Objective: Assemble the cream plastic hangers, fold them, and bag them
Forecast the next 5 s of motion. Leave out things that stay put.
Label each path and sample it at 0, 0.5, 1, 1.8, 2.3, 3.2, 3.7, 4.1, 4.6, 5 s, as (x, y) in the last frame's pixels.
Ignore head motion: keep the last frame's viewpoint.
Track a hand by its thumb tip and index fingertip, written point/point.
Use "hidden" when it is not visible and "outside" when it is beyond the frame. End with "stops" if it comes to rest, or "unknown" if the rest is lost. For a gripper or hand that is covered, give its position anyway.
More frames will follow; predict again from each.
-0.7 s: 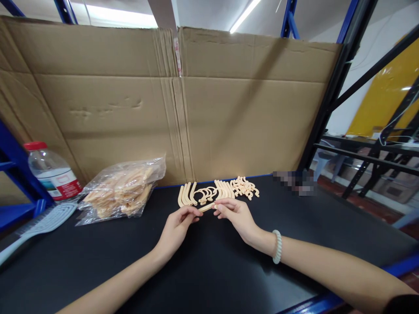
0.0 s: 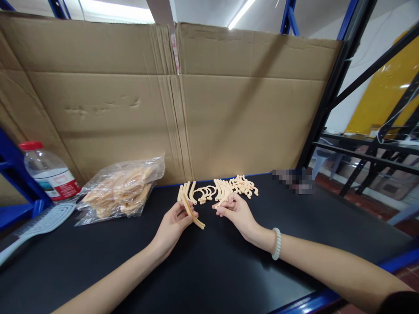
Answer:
cream plastic hanger hook: (221, 203) (222, 205) (218, 210) (218, 209) (220, 208) (216, 217) (216, 218) (207, 210) (202, 209) (199, 210)
cream plastic hanger arm: (191, 214) (188, 215) (188, 222) (191, 224) (188, 220) (182, 216) stops
cream plastic hanger arm: (218, 188) (218, 188) (218, 188) (218, 188) (218, 188) (218, 188) (215, 187) (218, 187) (212, 200) (213, 196)
left hand: (197, 216)/(193, 204) (198, 216)/(189, 214) (199, 224)/(189, 227) (201, 226)/(192, 229) (197, 219)/(188, 215) (199, 219)/(188, 218) (203, 225)/(187, 219) stops
right hand: (215, 210)/(229, 204) (215, 213)/(217, 210) (212, 220)/(214, 220) (209, 220)/(215, 222) (209, 217)/(211, 220) (218, 202)/(213, 199) (218, 191)/(214, 194) (223, 195)/(221, 194) (224, 198)/(222, 195) (214, 214)/(214, 210)

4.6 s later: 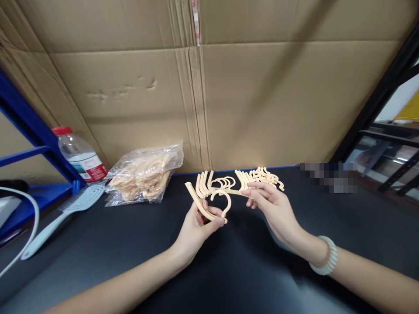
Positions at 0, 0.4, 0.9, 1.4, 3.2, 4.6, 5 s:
cream plastic hanger hook: (225, 201) (221, 203) (223, 210) (223, 214) (234, 204) stops
cream plastic hanger arm: (202, 208) (203, 208) (206, 211) (204, 214) (213, 221) stops
cream plastic hanger arm: (234, 192) (235, 188) (238, 204) (238, 210) (257, 218) (260, 220) (260, 220)
left hand: (225, 219)/(207, 211) (227, 220)/(209, 211) (230, 227)/(212, 215) (231, 229)/(211, 217) (203, 225)/(202, 223) (207, 224)/(202, 220) (204, 210)/(201, 208)
right hand: (249, 192)/(247, 188) (239, 209)/(237, 203) (231, 224)/(231, 218) (232, 228)/(230, 222) (265, 217)/(265, 213) unknown

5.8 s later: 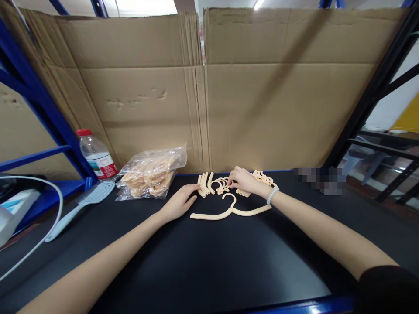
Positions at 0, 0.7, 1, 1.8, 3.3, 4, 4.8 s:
cream plastic hanger hook: (228, 183) (239, 168) (243, 195) (243, 197) (241, 201) (241, 200) (235, 200)
cream plastic hanger arm: (200, 185) (190, 183) (209, 198) (212, 205) (213, 215) (214, 213) (209, 205)
left hand: (196, 196)/(202, 189) (193, 189)/(198, 192) (211, 198)/(216, 201) (221, 211)/(214, 208) (225, 218)/(219, 219) (227, 218)/(221, 218) (232, 220)/(222, 215)
right hand: (231, 185)/(230, 187) (242, 167)/(243, 171) (245, 191)/(243, 192) (241, 211)/(251, 204) (237, 212)/(240, 215) (236, 213)/(240, 216) (234, 213)/(231, 215)

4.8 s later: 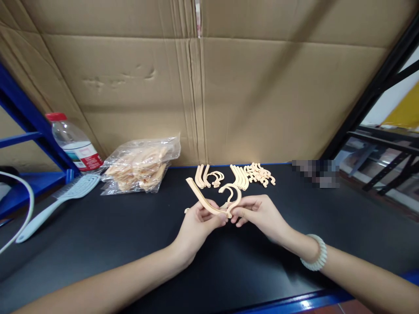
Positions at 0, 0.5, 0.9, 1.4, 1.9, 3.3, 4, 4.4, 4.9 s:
cream plastic hanger hook: (234, 196) (224, 197) (224, 194) (226, 194) (219, 202) (223, 206) (222, 183) (230, 186) (228, 194)
cream plastic hanger arm: (204, 201) (198, 204) (197, 204) (202, 201) (202, 202) (207, 209) (194, 195) (207, 206) (209, 210)
cream plastic hanger arm: (236, 174) (234, 175) (238, 176) (241, 179) (245, 190) (239, 197) (250, 198) (252, 204) (251, 205)
left hand: (230, 217)/(219, 211) (225, 215)/(214, 210) (225, 214)/(214, 210) (227, 214)/(214, 207) (228, 218)/(215, 212) (233, 228)/(219, 221) (216, 201)/(207, 199) (199, 206)/(197, 204) (200, 217)/(199, 213)
right hand: (232, 210)/(228, 211) (236, 184)/(230, 184) (238, 168)/(236, 170) (248, 193)/(248, 178) (235, 213)/(231, 200) (231, 224)/(235, 219) (245, 201)/(247, 196) (258, 205)/(259, 203) (256, 210)/(257, 208)

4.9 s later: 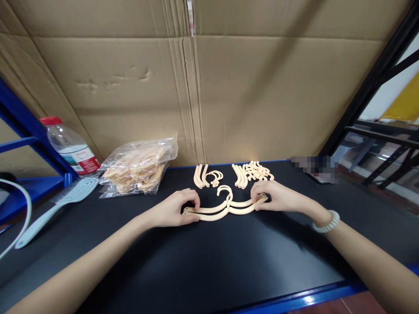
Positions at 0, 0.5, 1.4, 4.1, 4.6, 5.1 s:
cream plastic hanger hook: (226, 193) (224, 188) (222, 185) stops
right hand: (254, 208)/(256, 206) (252, 202)/(253, 201) (249, 192)/(246, 191) (246, 190)/(243, 193) stops

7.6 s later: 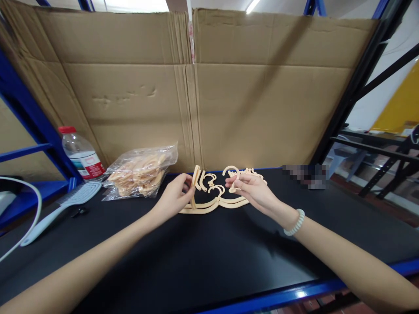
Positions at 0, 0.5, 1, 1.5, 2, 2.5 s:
cream plastic hanger hook: (232, 176) (225, 187) (221, 190) (222, 195) stops
cream plastic hanger arm: (194, 186) (192, 198) (191, 206) (190, 210) (191, 218) (190, 219)
left hand: (195, 187)/(194, 185) (207, 203)/(194, 201) (212, 216)/(201, 208) (212, 216)/(204, 216) (214, 219)/(206, 220) (213, 219)/(206, 221)
right hand: (233, 181)/(231, 182) (228, 190)/(227, 196) (224, 199)/(221, 203) (219, 213)/(220, 210) (219, 212)/(218, 214) (220, 209)/(218, 212)

